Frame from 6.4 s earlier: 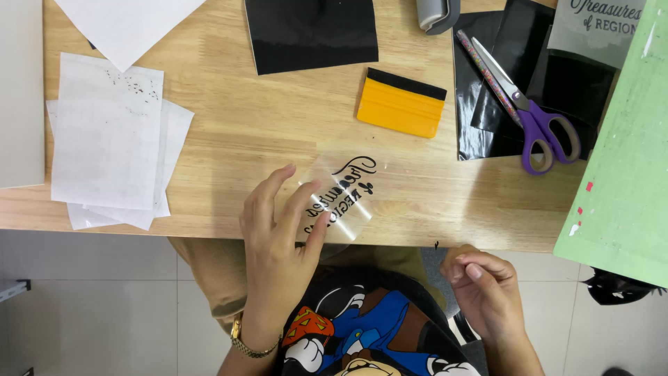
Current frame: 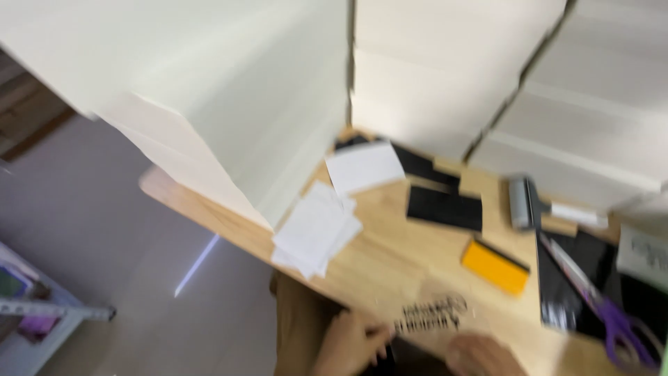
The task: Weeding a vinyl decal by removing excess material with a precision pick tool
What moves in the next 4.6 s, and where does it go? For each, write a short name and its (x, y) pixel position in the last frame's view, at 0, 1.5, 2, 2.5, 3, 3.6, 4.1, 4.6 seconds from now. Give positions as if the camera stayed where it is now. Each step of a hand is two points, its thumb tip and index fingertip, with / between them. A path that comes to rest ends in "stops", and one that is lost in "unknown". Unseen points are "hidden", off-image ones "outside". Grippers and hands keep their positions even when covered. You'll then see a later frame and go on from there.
clear transfer sheet with black lettering decal: (430, 316) (454, 325) (464, 318) (454, 313) (457, 319) (451, 308) (465, 320) (439, 296)
left hand: (391, 329)/(390, 337) (448, 328)/(437, 283) (452, 341)/(427, 296) (452, 343)/(422, 303) (459, 341)/(450, 318) (463, 331)/(450, 304) (457, 335)/(434, 292) (421, 292)/(423, 298)
right hand: (458, 365)/(458, 343) (464, 340)/(468, 342) (472, 339)/(478, 339) (468, 339)/(468, 335) (468, 335)/(469, 333) (466, 325)/(470, 328) (478, 336)/(477, 336) outside

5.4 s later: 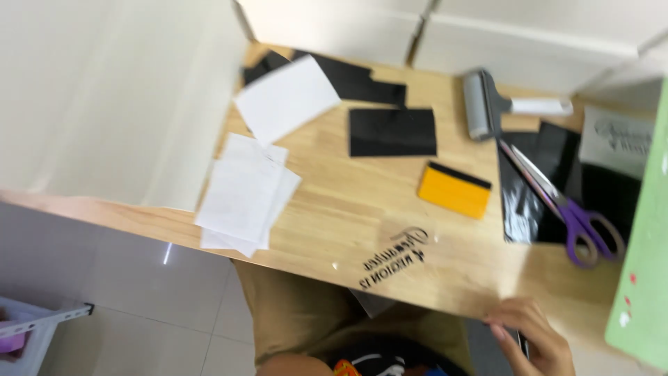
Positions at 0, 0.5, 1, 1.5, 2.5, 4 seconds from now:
right hand: (493, 328)/(487, 325) (482, 302)/(481, 295) (482, 281)/(476, 263) (445, 311)/(439, 273) (450, 248)/(450, 222) (503, 308)/(506, 300)

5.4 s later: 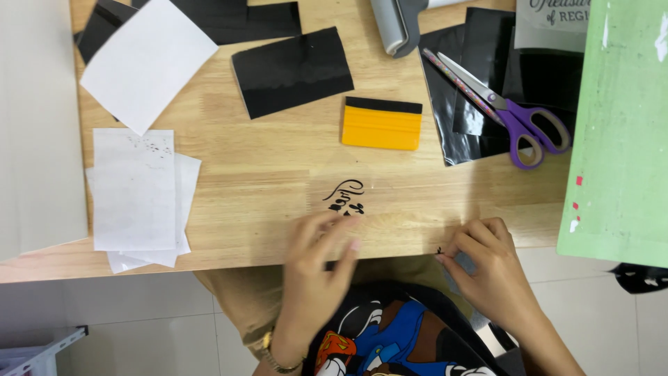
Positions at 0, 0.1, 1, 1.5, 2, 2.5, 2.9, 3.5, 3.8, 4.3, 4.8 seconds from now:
clear transfer sheet with black lettering decal: (339, 212) (339, 212) (319, 208) (316, 204) (341, 215) (353, 203) (366, 205) (376, 212) (370, 213) (379, 225) (375, 231)
left hand: (357, 242)/(357, 216) (306, 233)/(303, 214) (260, 267)/(241, 225) (301, 275)/(260, 223) (322, 278)/(290, 224) (324, 282)/(285, 236) (340, 276)/(285, 269) (345, 366)/(323, 316) (354, 371)/(329, 315) (337, 338)/(328, 321) (307, 335)/(315, 334)
right hand: (438, 257)/(449, 261) (441, 256)/(453, 262) (364, 247)/(349, 227) (376, 231)/(364, 218) (375, 225)/(371, 212) (430, 207)/(439, 152) (389, 266)/(358, 218) (380, 246)/(370, 223) (384, 251)/(375, 223) (385, 281)/(383, 255) (423, 335)/(410, 208)

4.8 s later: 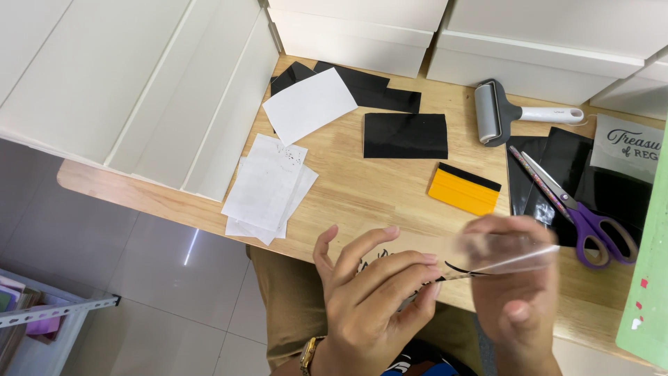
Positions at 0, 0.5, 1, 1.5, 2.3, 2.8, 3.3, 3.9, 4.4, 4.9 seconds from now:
clear transfer sheet with black lettering decal: (444, 272) (434, 273) (420, 261) (415, 259) (410, 265) (415, 257) (408, 250) (416, 250) stops
left hand: (432, 271)/(433, 275) (426, 273)/(434, 285) (427, 277)/(432, 277) (416, 274)/(422, 279) (417, 266)/(407, 258) (405, 259)/(413, 250) (409, 252)/(409, 228) (404, 249)/(413, 236) stops
right hand: (505, 309)/(506, 227) (463, 278)/(468, 297) (458, 260)/(459, 277) (456, 255)/(460, 266) (483, 283)/(484, 285) unknown

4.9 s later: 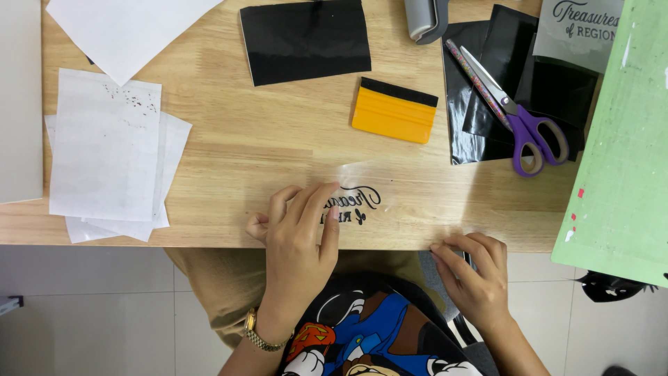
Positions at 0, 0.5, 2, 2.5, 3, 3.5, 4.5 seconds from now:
colorful patterned weeding pen: (479, 85) (479, 85) (479, 85) (479, 85) (472, 94) (448, 233) (412, 221)
left hand: (332, 209)/(338, 190) (341, 214)/(335, 193) (357, 226)/(349, 204) (341, 218)/(342, 203) (336, 218)/(332, 198) (344, 210)/(343, 197) (364, 202)/(344, 186)
right hand: (440, 249)/(436, 247) (450, 246)/(445, 245) (381, 223)/(379, 221) (463, 169)/(473, 154) (483, 127)/(492, 127) (410, 221)/(420, 220) (399, 219)/(397, 216)

